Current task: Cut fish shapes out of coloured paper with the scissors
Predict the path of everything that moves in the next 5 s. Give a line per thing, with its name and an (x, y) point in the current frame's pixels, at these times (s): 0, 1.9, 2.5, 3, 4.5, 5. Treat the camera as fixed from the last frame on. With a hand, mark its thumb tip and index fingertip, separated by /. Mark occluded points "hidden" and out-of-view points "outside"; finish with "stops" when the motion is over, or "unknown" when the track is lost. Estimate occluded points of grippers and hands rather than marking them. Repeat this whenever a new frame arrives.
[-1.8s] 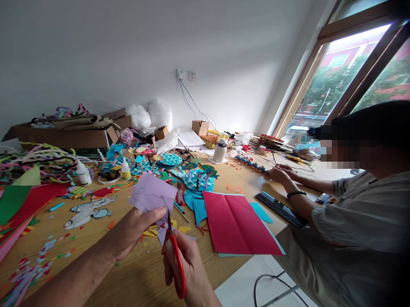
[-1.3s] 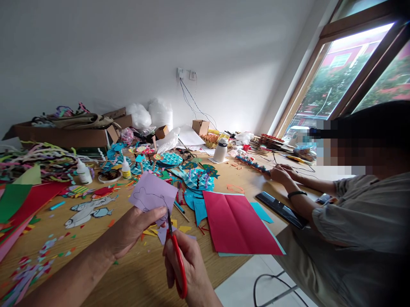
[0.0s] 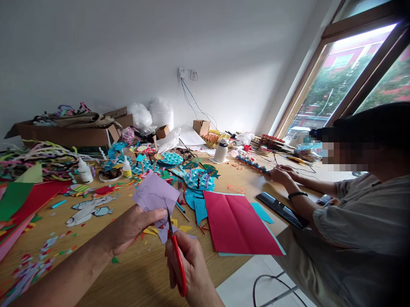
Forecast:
purple paper with fish outline: (156, 197) (160, 202) (160, 203) (159, 203) (163, 205) (163, 205)
left hand: (168, 209)/(172, 212) (167, 211)/(169, 212) (169, 209)/(170, 210) (167, 207)/(166, 212) (173, 210)/(172, 221) (173, 210)/(167, 222)

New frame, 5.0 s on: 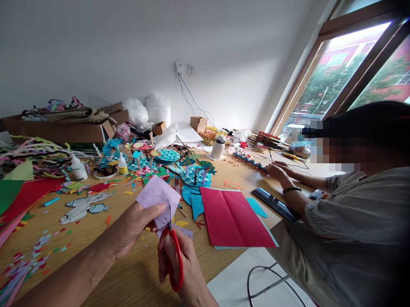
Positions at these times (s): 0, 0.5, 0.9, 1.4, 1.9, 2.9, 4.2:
left hand: (169, 205)/(163, 218) (170, 206)/(165, 214) (168, 206)/(165, 214) (170, 208)/(166, 216) (170, 209)/(167, 219) (169, 210)/(165, 220) (169, 211)/(172, 212)
right hand: (166, 232)/(157, 249) (168, 230)/(159, 249) (168, 231)/(161, 249) (169, 230)/(162, 249) (171, 230)/(164, 250) (171, 236)/(167, 254) (169, 238)/(167, 257)

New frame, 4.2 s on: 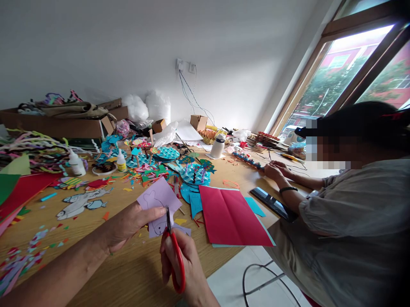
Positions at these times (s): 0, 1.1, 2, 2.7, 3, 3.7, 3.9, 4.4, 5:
red-handled scissors: (173, 248) (173, 250) (172, 250) (173, 246) (191, 258) (198, 194) (203, 192) (198, 196) (175, 246)
purple paper with fish outline: (159, 202) (156, 203) (157, 206) (167, 198) (164, 197) (170, 194) (175, 188) (169, 193) (162, 188)
left hand: (168, 208)/(171, 209) (166, 210)/(171, 207) (166, 215)/(172, 212) (168, 201)/(172, 200) (163, 197)/(161, 199) (154, 186)/(150, 182) (160, 191)/(153, 206) (166, 196)/(164, 208) (161, 190)/(158, 199)
right hand: (168, 235)/(165, 254) (166, 237)/(164, 258) (168, 238)/(166, 259) (170, 230)/(162, 251) (184, 240)/(180, 261) (181, 194)/(189, 194) (187, 190)/(193, 193) (181, 195)/(188, 195) (161, 232)/(165, 254)

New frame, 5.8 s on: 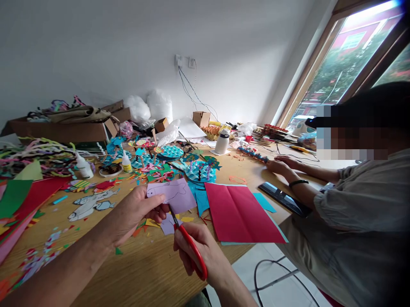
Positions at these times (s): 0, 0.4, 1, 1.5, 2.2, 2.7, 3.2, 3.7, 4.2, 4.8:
red-handled scissors: (186, 242) (187, 242) (187, 244) (189, 246) (190, 251) (190, 254) (190, 255) (191, 254) (189, 252) (192, 256)
purple paper with fish outline: (172, 196) (172, 198) (172, 200) (171, 203) (172, 208) (172, 213) (171, 215) (171, 214) (170, 206) (170, 216)
left hand: (169, 197)/(169, 206) (171, 199)/(171, 205) (170, 199)/(171, 205) (169, 203)/(169, 210) (171, 209)/(168, 221) (170, 214)/(166, 226) (169, 216)/(167, 225) (168, 213)/(164, 224) (166, 209)/(168, 216) (166, 216)/(168, 224)
right hand: (170, 231)/(176, 251) (171, 230)/(177, 252) (171, 232)/(177, 254) (173, 238)/(182, 256) (177, 247)/(185, 261) (174, 249)/(189, 265) (178, 252)/(192, 264) (177, 253)/(189, 264) (174, 249)/(183, 262) (175, 255)/(194, 268)

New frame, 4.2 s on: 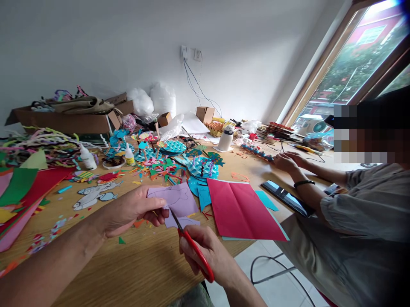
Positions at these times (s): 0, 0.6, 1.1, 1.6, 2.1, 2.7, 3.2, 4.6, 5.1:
red-handled scissors: (191, 245) (195, 249) (194, 250) (194, 247) (190, 239) (188, 235) (185, 235) (189, 239) (189, 240)
purple paper with fish outline: (174, 200) (174, 209) (174, 211) (174, 211) (177, 194) (175, 198) stops
left hand: (170, 202)/(171, 209) (170, 209)/(172, 217) (168, 213)/(169, 221) (172, 209)/(175, 214) (175, 200)/(180, 198) (179, 204)/(185, 187) (180, 198)/(182, 190) (184, 201)/(185, 204) (184, 203)/(185, 205)
right hand: (177, 241)/(185, 254) (177, 247)/(196, 260) (177, 247)/(195, 262) (179, 245)/(200, 253) (181, 228)/(177, 247) (187, 224)/(174, 245) (184, 225)/(173, 245) (182, 227)/(177, 247) (183, 227)/(182, 249)

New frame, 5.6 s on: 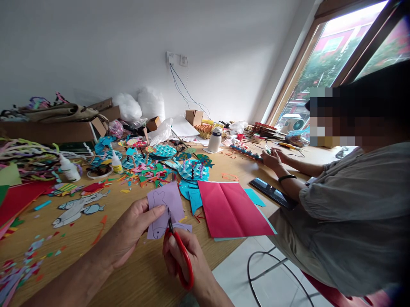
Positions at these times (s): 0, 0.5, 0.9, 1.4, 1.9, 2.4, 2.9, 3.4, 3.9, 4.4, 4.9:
purple paper with fish outline: (165, 206) (164, 207) (164, 209) (164, 213) (162, 215) (162, 216) (160, 218) (163, 217) (163, 218) stops
left hand: (172, 206)/(176, 206) (170, 208)/(175, 207) (171, 209)/(175, 209) (169, 210)/(173, 212) (170, 212)/(172, 215) (166, 209)/(170, 209) (167, 212)/(171, 209) (168, 209)/(173, 208) stops
right hand: (170, 234)/(166, 255) (170, 234)/(170, 256) (168, 234)/(171, 257) (166, 236)/(169, 257) (166, 240)/(173, 258) (164, 239)/(171, 258) (164, 243)/(175, 261) (171, 239)/(170, 260) (169, 240)/(171, 260) stops

